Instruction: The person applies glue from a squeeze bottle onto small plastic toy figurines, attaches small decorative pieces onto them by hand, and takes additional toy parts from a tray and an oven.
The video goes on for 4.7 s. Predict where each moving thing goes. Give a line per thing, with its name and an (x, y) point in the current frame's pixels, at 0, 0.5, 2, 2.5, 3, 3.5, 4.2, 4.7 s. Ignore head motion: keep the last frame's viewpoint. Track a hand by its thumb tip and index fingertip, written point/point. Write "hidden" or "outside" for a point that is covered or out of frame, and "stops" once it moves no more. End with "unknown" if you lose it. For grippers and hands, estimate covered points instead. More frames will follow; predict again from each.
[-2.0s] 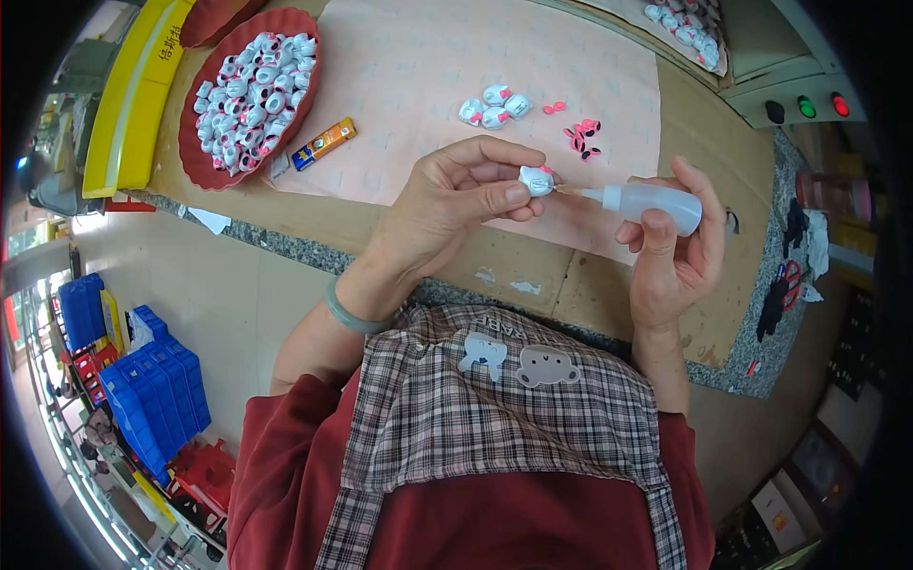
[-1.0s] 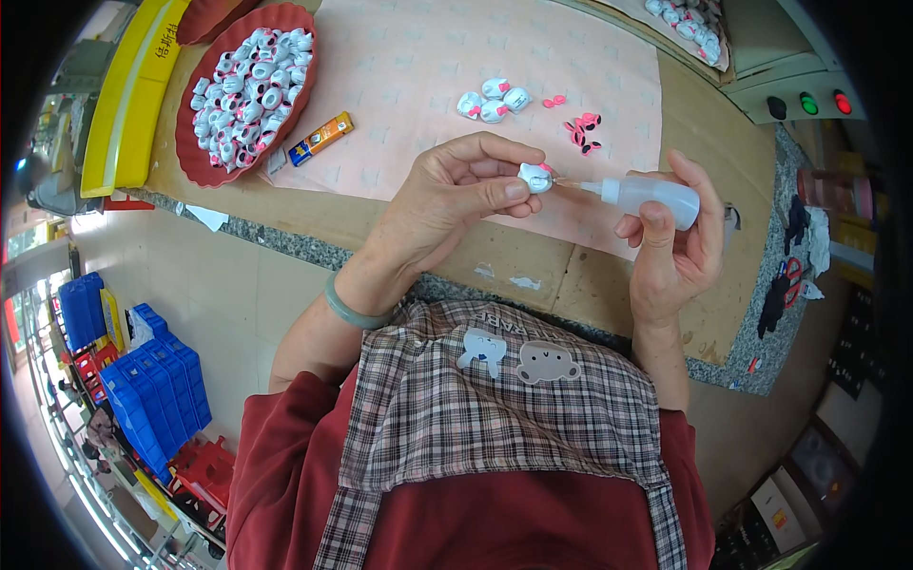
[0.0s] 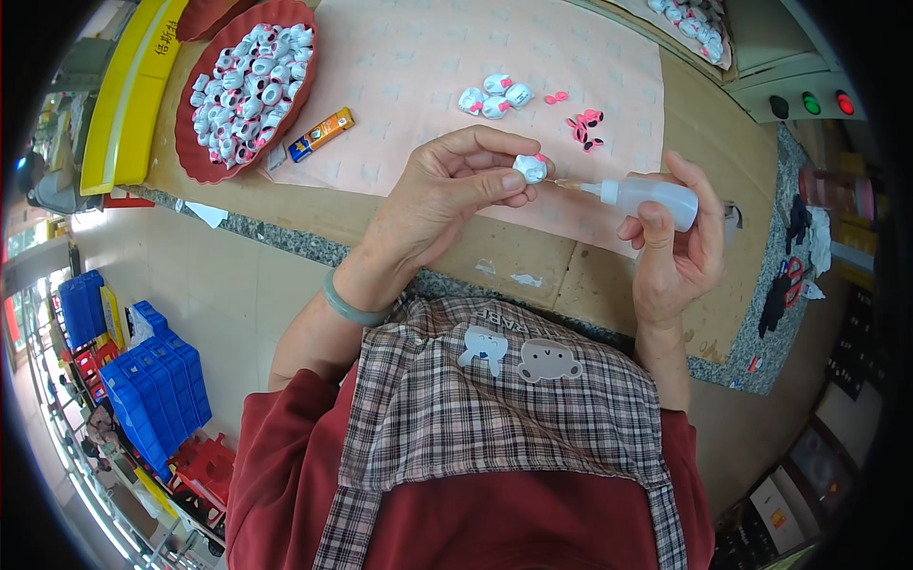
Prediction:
translucent glue squeeze bottle: (652, 199) (652, 198) hidden (653, 192) (619, 161) (586, 158) (599, 163) (608, 195)
white cat head figurine with pink bow: (531, 168) (538, 175) (531, 171) (501, 172) (456, 172) (459, 171) (475, 171) (521, 184)
tiny pink toy sunglasses: (592, 144) (592, 144) (592, 144) (592, 144) (592, 144) (582, 148) (569, 153) (539, 197)
left hand: (518, 175)/(532, 146) (519, 180)/(540, 151) (506, 174)/(534, 149) (478, 174)/(508, 149) (437, 175)/(463, 146) (438, 173)/(466, 147) (456, 172)/(480, 144) (502, 186)/(522, 163)

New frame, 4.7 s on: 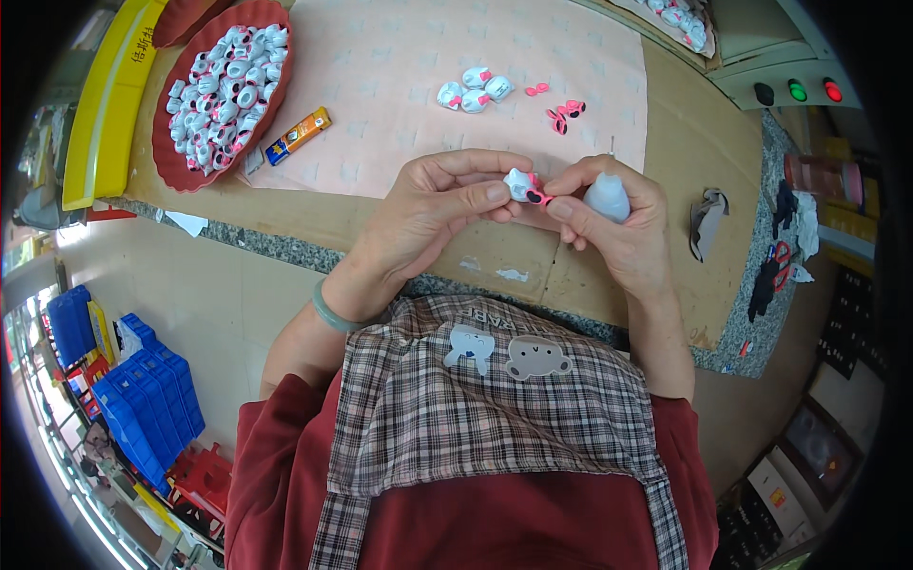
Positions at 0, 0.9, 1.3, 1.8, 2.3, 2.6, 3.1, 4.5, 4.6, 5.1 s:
translucent glue squeeze bottle: (608, 195) (582, 181) (581, 185) (575, 163) (567, 178) (560, 166) (560, 164) (581, 167) (581, 168) (589, 172)
white cat head figurine with pink bow: (521, 184) (518, 179) (516, 177) (514, 172) (508, 162) (501, 157) (498, 160) (515, 165) (518, 169) (530, 166)
tiny pink toy sunglasses: (539, 197) (525, 187) hidden hidden hidden hidden hidden (533, 176) (535, 176) hidden
left hand: (502, 186)/(522, 163) (508, 190)/(519, 163) (517, 185)/(525, 161) (513, 182)/(522, 158) (510, 173)/(516, 149) (498, 165)/(507, 145) (496, 169)/(505, 149) (509, 179)/(518, 146) (514, 183)/(521, 149) (508, 174)/(512, 132)
right hand: (555, 200)/(559, 192) (534, 189)/(547, 180) (531, 191)/(547, 171) (527, 186)/(541, 161) (525, 169)/(532, 153) (514, 166)/(528, 149) (513, 170)/(524, 152) (536, 169)/(533, 152) (535, 173)/(532, 153) (542, 166)/(544, 147)

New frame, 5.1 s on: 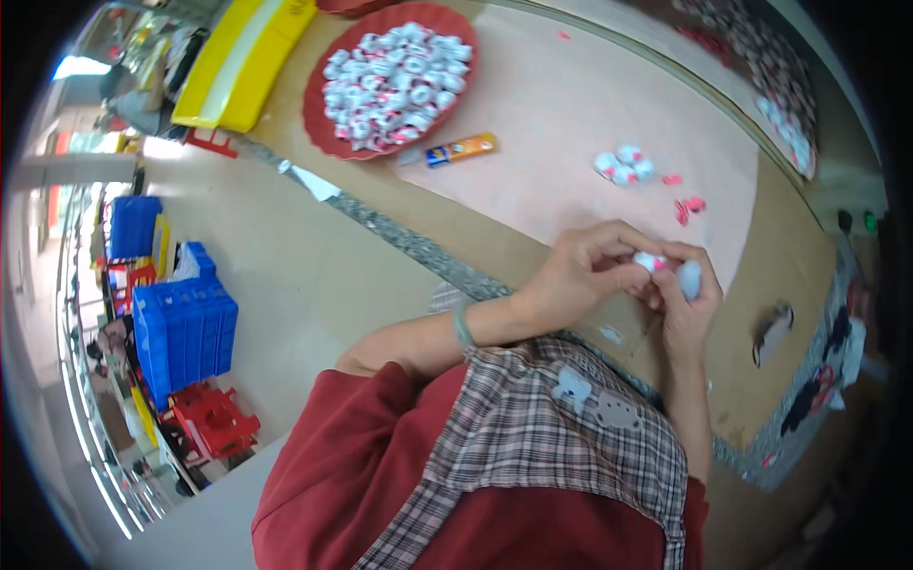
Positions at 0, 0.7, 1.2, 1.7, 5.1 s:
translucent glue squeeze bottle: (689, 279) (696, 266) (701, 270) (709, 263) (723, 283)
white cat head figurine with pink bow: (606, 164) (606, 164) (596, 159) (631, 209) (641, 230)
left hand: (637, 264)/(649, 232) (473, 97)/(479, 69) (592, 176)/(608, 148) (622, 206)/(637, 185) (630, 233)/(643, 213)
right hand: (656, 264)/(662, 248) (674, 255)/(673, 241) (674, 261)/(674, 243) (703, 259)/(709, 234) (719, 285)/(749, 247)

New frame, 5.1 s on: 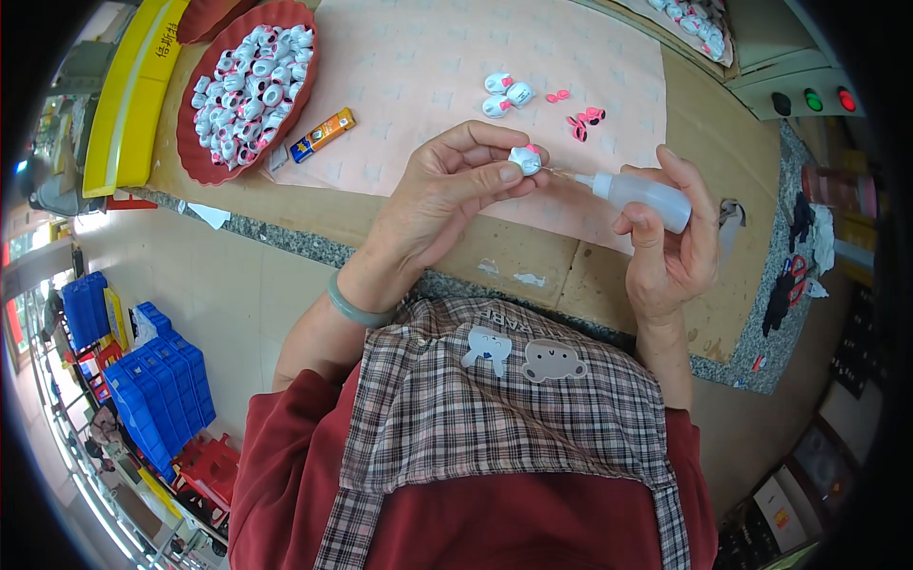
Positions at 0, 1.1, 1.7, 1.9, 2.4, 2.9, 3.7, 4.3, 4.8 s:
translucent glue squeeze bottle: (642, 197) hidden (651, 200) (647, 201) (643, 194) (658, 168) (607, 143) (634, 160) (609, 193)
white cat head figurine with pink bow: (525, 160) (531, 167) (525, 164) (523, 161) (531, 170) (515, 162) (493, 155) (512, 166) (537, 185)
tiny pink toy sunglasses: (593, 114) (593, 114) (593, 114) (593, 114) (593, 114) (593, 114) (590, 115) (583, 154) (546, 193)
left hand: (514, 166)/(527, 141) (509, 165)/(537, 146) (502, 163)/(533, 141) (501, 160)/(529, 136) (507, 163)/(538, 147) (492, 161)/(522, 140) (471, 153)/(498, 133) (489, 162)/(514, 141) (524, 190)/(539, 165)

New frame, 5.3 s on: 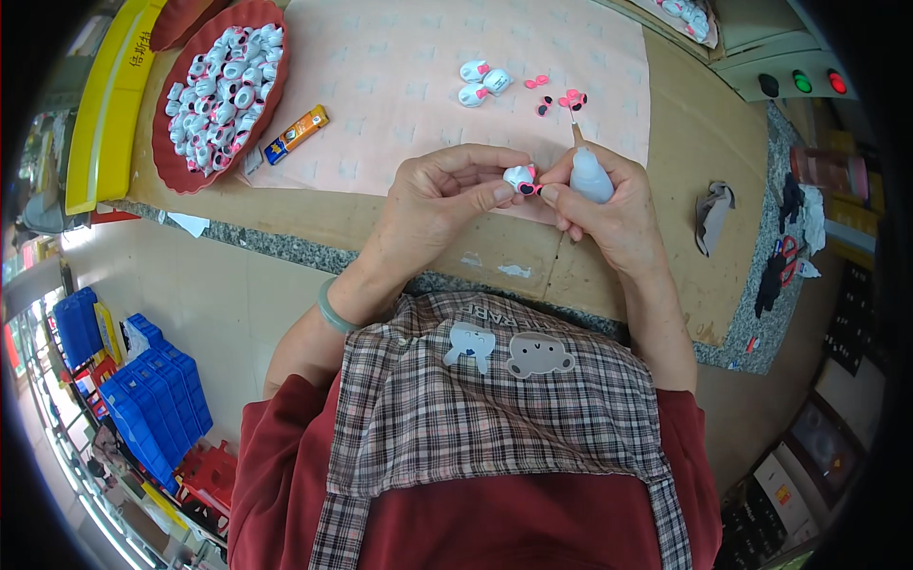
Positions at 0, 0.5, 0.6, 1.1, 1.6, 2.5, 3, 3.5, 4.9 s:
translucent glue squeeze bottle: (589, 174) (580, 187) (579, 192) (568, 186) (555, 175) (580, 186) (571, 193) (587, 191) (587, 179)
white cat head figurine with pink bow: (521, 178) (519, 174) (518, 174) (514, 170) (505, 163) (517, 185) (520, 188) (536, 185) hidden
white cat head figurine with pink bow: (474, 71) (474, 71) (474, 71) (474, 71) (474, 71) (474, 71) (474, 71) (474, 71) (458, 56)
left hand: (510, 187)/(522, 158) (519, 188)/(525, 158) (518, 184)/(524, 158) (512, 181)/(517, 158) (508, 172)/(509, 151) (495, 183)/(524, 168) (516, 198)/(526, 169) (524, 196)/(535, 172) (454, 66)/(468, 45)
right hand: (546, 187)/(548, 185) (542, 182)/(549, 180) (540, 185)/(549, 180) (530, 178)/(549, 167) (521, 172)/(541, 157) (547, 193)/(537, 167) (524, 204)/(530, 166) (547, 188)/(546, 168) (565, 169)/(550, 155)

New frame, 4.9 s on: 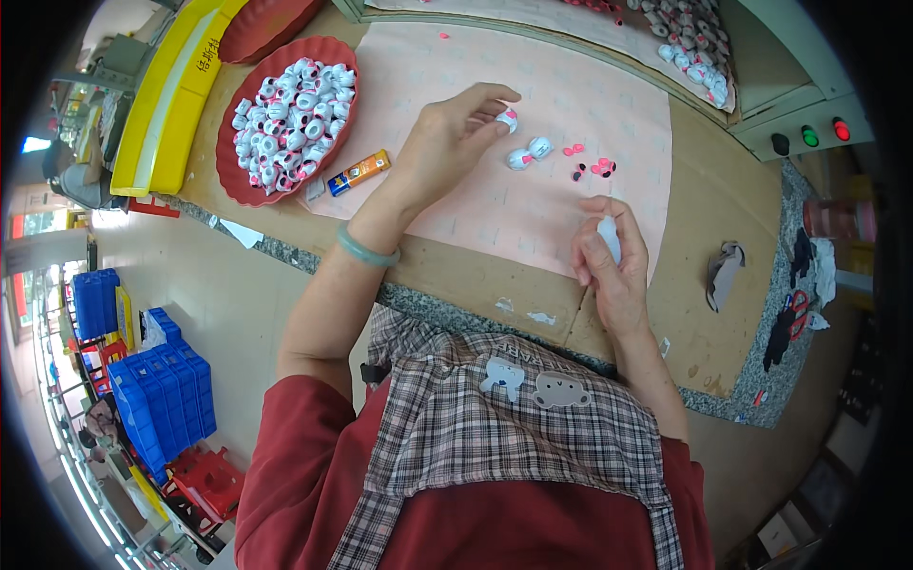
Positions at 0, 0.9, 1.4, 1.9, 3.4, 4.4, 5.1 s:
translucent glue squeeze bottle: (609, 238) (657, 234) (648, 242) (650, 241) hidden (646, 244) (647, 240)
white cat head figurine with pink bow: (506, 121) (545, 212) (546, 215) (543, 214) stops
left hand: (503, 129)/(516, 112) (533, 220)/(546, 194) (535, 223)/(549, 198) (534, 224)/(543, 199) (527, 218)/(545, 197) (516, 209)/(535, 191) (517, 212)/(540, 196)
right hand: (590, 229)/(579, 216) (661, 234)/(676, 189) (650, 244)/(671, 197) (650, 241)/(672, 199) unknown

